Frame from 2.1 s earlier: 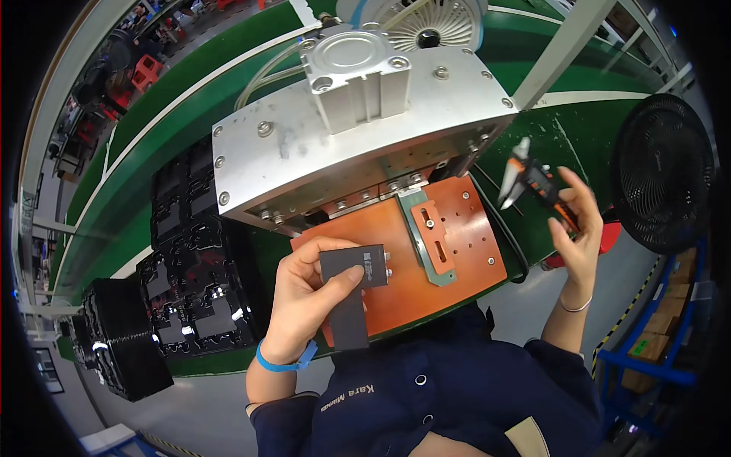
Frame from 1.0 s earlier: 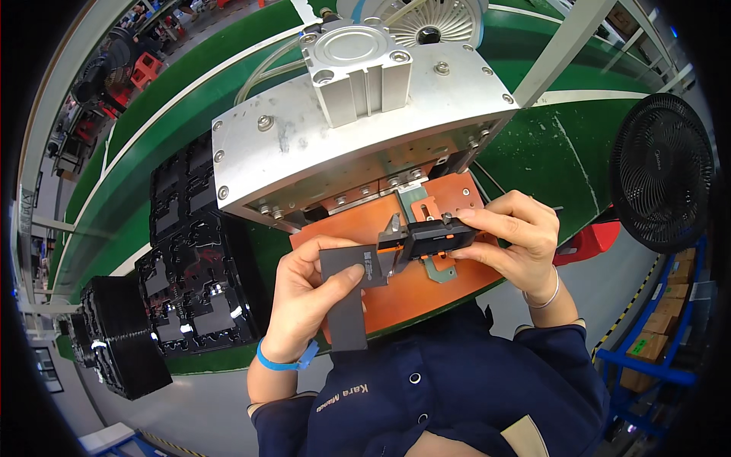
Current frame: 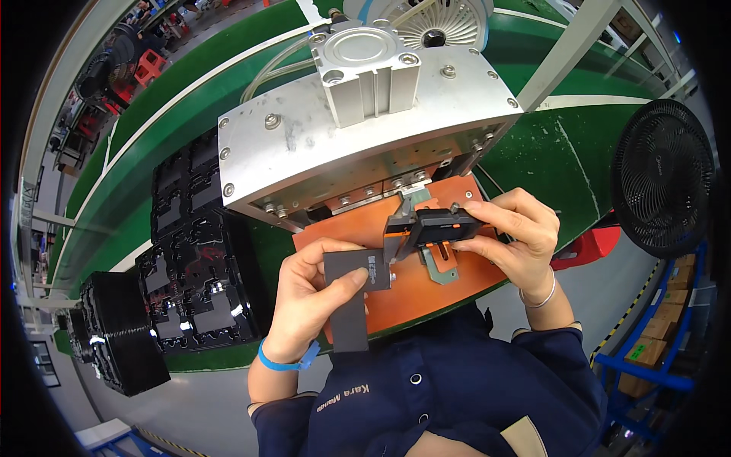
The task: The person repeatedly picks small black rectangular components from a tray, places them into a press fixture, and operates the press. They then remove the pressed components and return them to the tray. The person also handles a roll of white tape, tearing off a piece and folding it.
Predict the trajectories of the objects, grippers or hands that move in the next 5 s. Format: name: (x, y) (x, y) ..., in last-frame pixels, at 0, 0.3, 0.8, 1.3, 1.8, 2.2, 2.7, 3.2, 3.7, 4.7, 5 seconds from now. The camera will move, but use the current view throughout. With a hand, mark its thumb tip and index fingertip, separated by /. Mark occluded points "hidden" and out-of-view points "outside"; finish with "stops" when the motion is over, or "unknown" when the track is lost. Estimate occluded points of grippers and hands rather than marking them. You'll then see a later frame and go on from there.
digital caliper: (440, 226) (492, 235) (548, 165) (533, 168) (520, 168) (521, 174) stops
black L-shaped battery cell: (351, 286) (317, 312) (239, 279) (197, 257) stops
black L-shaped battery cell: (215, 315) (215, 315) (218, 316) (220, 317) (281, 304) (378, 288) (381, 289) (384, 286) (387, 243) (386, 252) (387, 257)
left hand: (360, 272)/(361, 254) (330, 311)/(324, 282) (212, 253)/(196, 237) (221, 304)/(209, 313) (317, 303)/(268, 317) (378, 314)/(361, 278) (361, 324)/(375, 300) (358, 320)/(376, 297) (369, 276)/(379, 252) stops
right hand: (457, 247)/(464, 202) (497, 257)/(511, 207) (550, 180)/(555, 167) (536, 182)/(543, 168) (531, 184)/(532, 179) (406, 275)/(400, 261) (405, 276)/(398, 252) (431, 261)/(424, 245) (426, 288)/(427, 264) (422, 300)/(424, 278) (417, 318)/(404, 278)

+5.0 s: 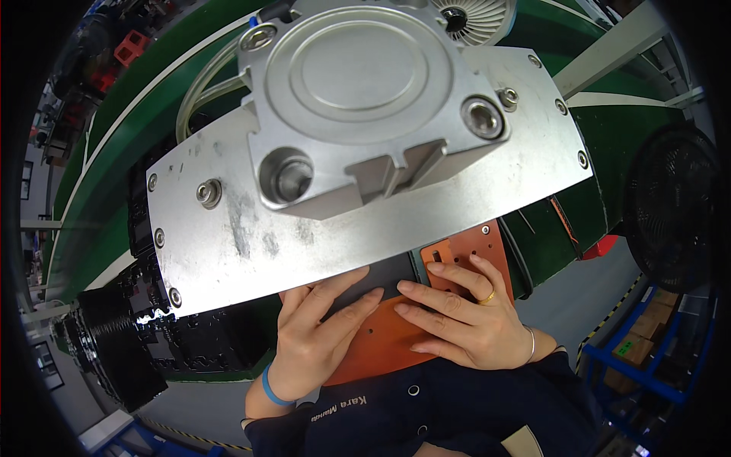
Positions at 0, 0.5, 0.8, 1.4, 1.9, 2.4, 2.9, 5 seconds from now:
black L-shaped battery cell: (385, 280) (384, 277) (384, 276) (389, 301) (333, 378) (205, 343) stops
black L-shaped battery cell: (160, 347) (160, 347) (160, 347) (160, 347) (160, 347) (160, 347) (165, 339) (393, 315)
left hand: (370, 312)/(377, 293) (371, 312)/(378, 292) (370, 310)/(379, 291) (363, 329)/(381, 314) (318, 376)/(312, 358) (206, 338)/(199, 323) (162, 324)/(156, 341) (358, 356)/(380, 333)
right hand: (416, 353)/(404, 313) (413, 342)/(404, 300) (413, 341)/(404, 298) (457, 303)/(457, 259) (373, 372)/(366, 353) (377, 358)/(366, 343) (378, 366)/(364, 353) (439, 283)/(422, 276)

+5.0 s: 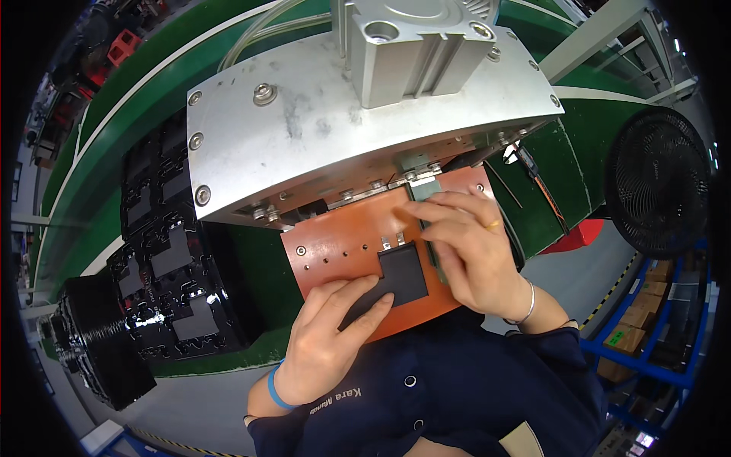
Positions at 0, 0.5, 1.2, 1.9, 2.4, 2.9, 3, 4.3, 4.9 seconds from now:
digital caliper: (527, 162) (527, 162) (527, 162) (527, 162) (527, 162) (527, 162) (527, 162) (467, 211) (452, 222)
black L-shaped battery cell: (394, 281) (385, 236) (382, 233) (385, 242) (383, 235) (379, 295) (380, 307) (357, 289) (357, 290)
left hand: (361, 325)/(384, 295) (358, 279)/(379, 251) (356, 273)/(377, 245) (355, 279)/(377, 245) (352, 286)/(376, 254) (367, 322)/(358, 258) (363, 321)/(355, 250) (359, 272)/(367, 251) (360, 271)/(368, 250)
right hand: (439, 242)/(425, 231) (432, 270)/(433, 250) (425, 287)/(422, 264) (419, 289)/(420, 269) (440, 268)/(440, 228) (420, 298)/(418, 284) (421, 304)/(415, 293) (493, 236)/(512, 190) (479, 247)/(497, 198)

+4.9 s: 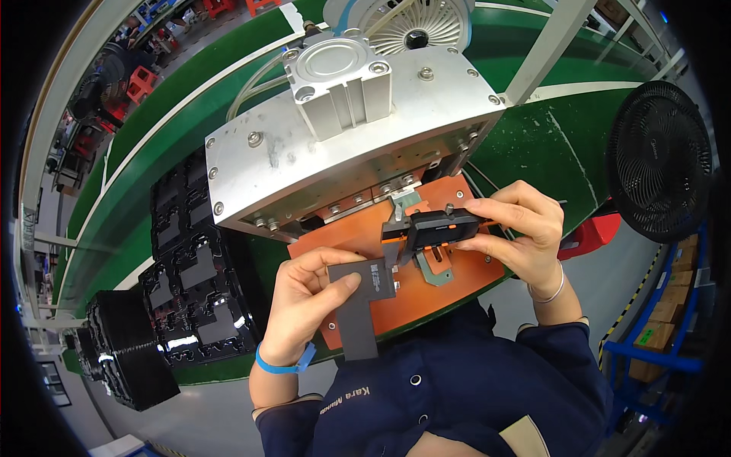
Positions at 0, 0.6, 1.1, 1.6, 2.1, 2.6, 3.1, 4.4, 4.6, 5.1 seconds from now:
digital caliper: (437, 228) (436, 230) (439, 234) (435, 243) (493, 226) (534, 155) (524, 157) (521, 165) (521, 164) (506, 171)
black L-shaped battery cell: (199, 270) (199, 270) (199, 270) (199, 270) (199, 270) (199, 270) (199, 270) (202, 202) stops
black L-shaped battery cell: (218, 327) (218, 327) (218, 327) (218, 327) (218, 327) (218, 327) (218, 327) (198, 162) stops
black L-shaped battery cell: (358, 296) (356, 294) (355, 293) (354, 294) (334, 312) (180, 341) (183, 335) (160, 184) (165, 190) (165, 190)
black plastic tray: (195, 300) (195, 300) (195, 300) (195, 300) (195, 300) (195, 300) (192, 307) (180, 196) (180, 203) (180, 203)
left hand: (353, 275)/(361, 257) (350, 276)/(357, 258) (350, 275)/(359, 257) (350, 275)/(357, 257) (308, 303)/(306, 279) (177, 341)/(170, 330) (159, 345)/(152, 349) (151, 229)/(147, 224) (155, 239)/(149, 239) (169, 277)/(160, 285)
right hand: (460, 248)/(466, 200) (458, 247)/(464, 202) (459, 251)/(468, 205) (456, 257)/(463, 214) (500, 249)/(509, 201) (539, 172)/(545, 156) (528, 175)/(535, 161) (530, 176)/(535, 168) (537, 172)/(539, 166) (278, 316)/(266, 307)

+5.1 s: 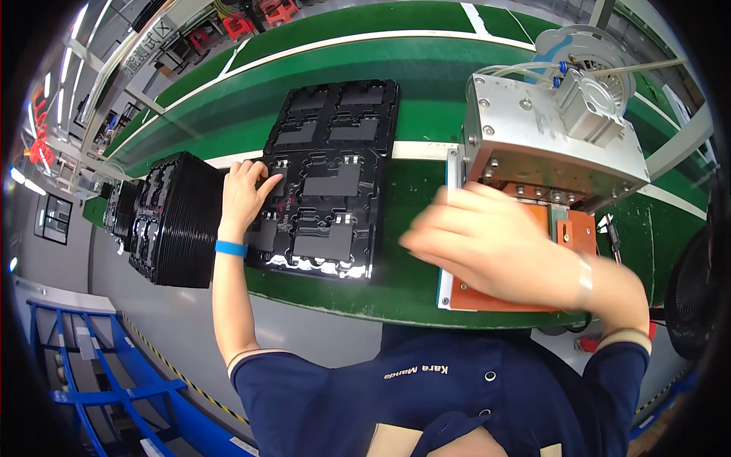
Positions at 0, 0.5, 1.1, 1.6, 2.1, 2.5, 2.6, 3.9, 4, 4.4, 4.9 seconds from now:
black L-shaped battery cell: (335, 183) (321, 183) (483, 266) (511, 260) (511, 270) (511, 269) (512, 267) (522, 236) (521, 236) (523, 235) (525, 228)
black L-shaped battery cell: (272, 185) (257, 202) (297, 213) stops
left hand: (278, 177)/(262, 180) (263, 190)/(243, 205) (309, 205)/(294, 199) (483, 294)/(499, 272) (471, 301)/(498, 282) (471, 303)/(500, 283) (471, 300)/(501, 280) (482, 267)/(512, 248) (476, 269)/(516, 249) (477, 268)/(517, 249) (485, 263)/(515, 245)
right hand: (433, 254)/(429, 241) (320, 190)/(328, 165) (479, 271)/(482, 253) (535, 264)/(535, 250) (527, 261)/(526, 238) (543, 260)/(541, 242) (553, 263)/(555, 243) (519, 304)/(526, 263) stops

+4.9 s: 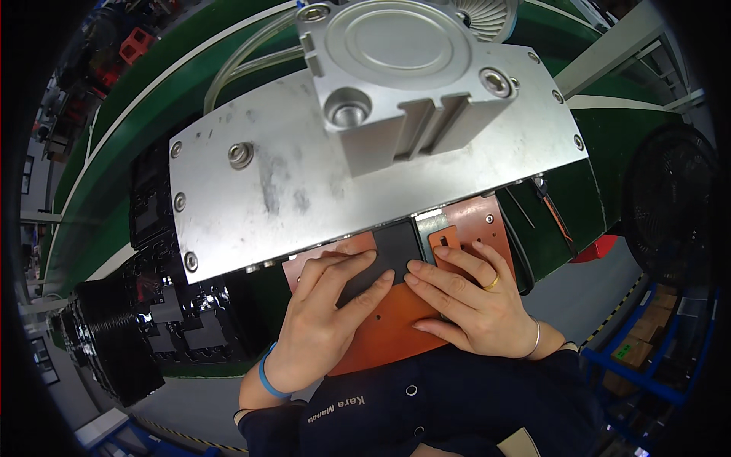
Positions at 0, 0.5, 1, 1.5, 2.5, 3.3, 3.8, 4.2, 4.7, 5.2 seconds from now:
black L-shaped battery cell: (391, 254) (401, 297) (140, 275) (151, 271) (142, 288) stops
black L-shaped battery cell: (167, 308) (167, 308) (167, 308) (167, 308) (372, 329) (391, 309) (391, 288) (390, 257) stops
left hand: (360, 303)/(388, 273) (373, 336)/(392, 324) (131, 303)/(118, 286) (142, 286)/(133, 273) (344, 345)/(331, 319) (363, 345)/(380, 322) (358, 329)/(381, 303) (359, 301)/(380, 275) stops
right hand: (422, 325)/(415, 282) (423, 310)/(421, 303) (318, 380)/(267, 340) (344, 389)/(316, 371) (456, 288)/(460, 285) (419, 293)/(408, 275) (444, 292)/(449, 275) (432, 316)/(430, 289) (428, 322)/(428, 296) (417, 331)/(412, 283)

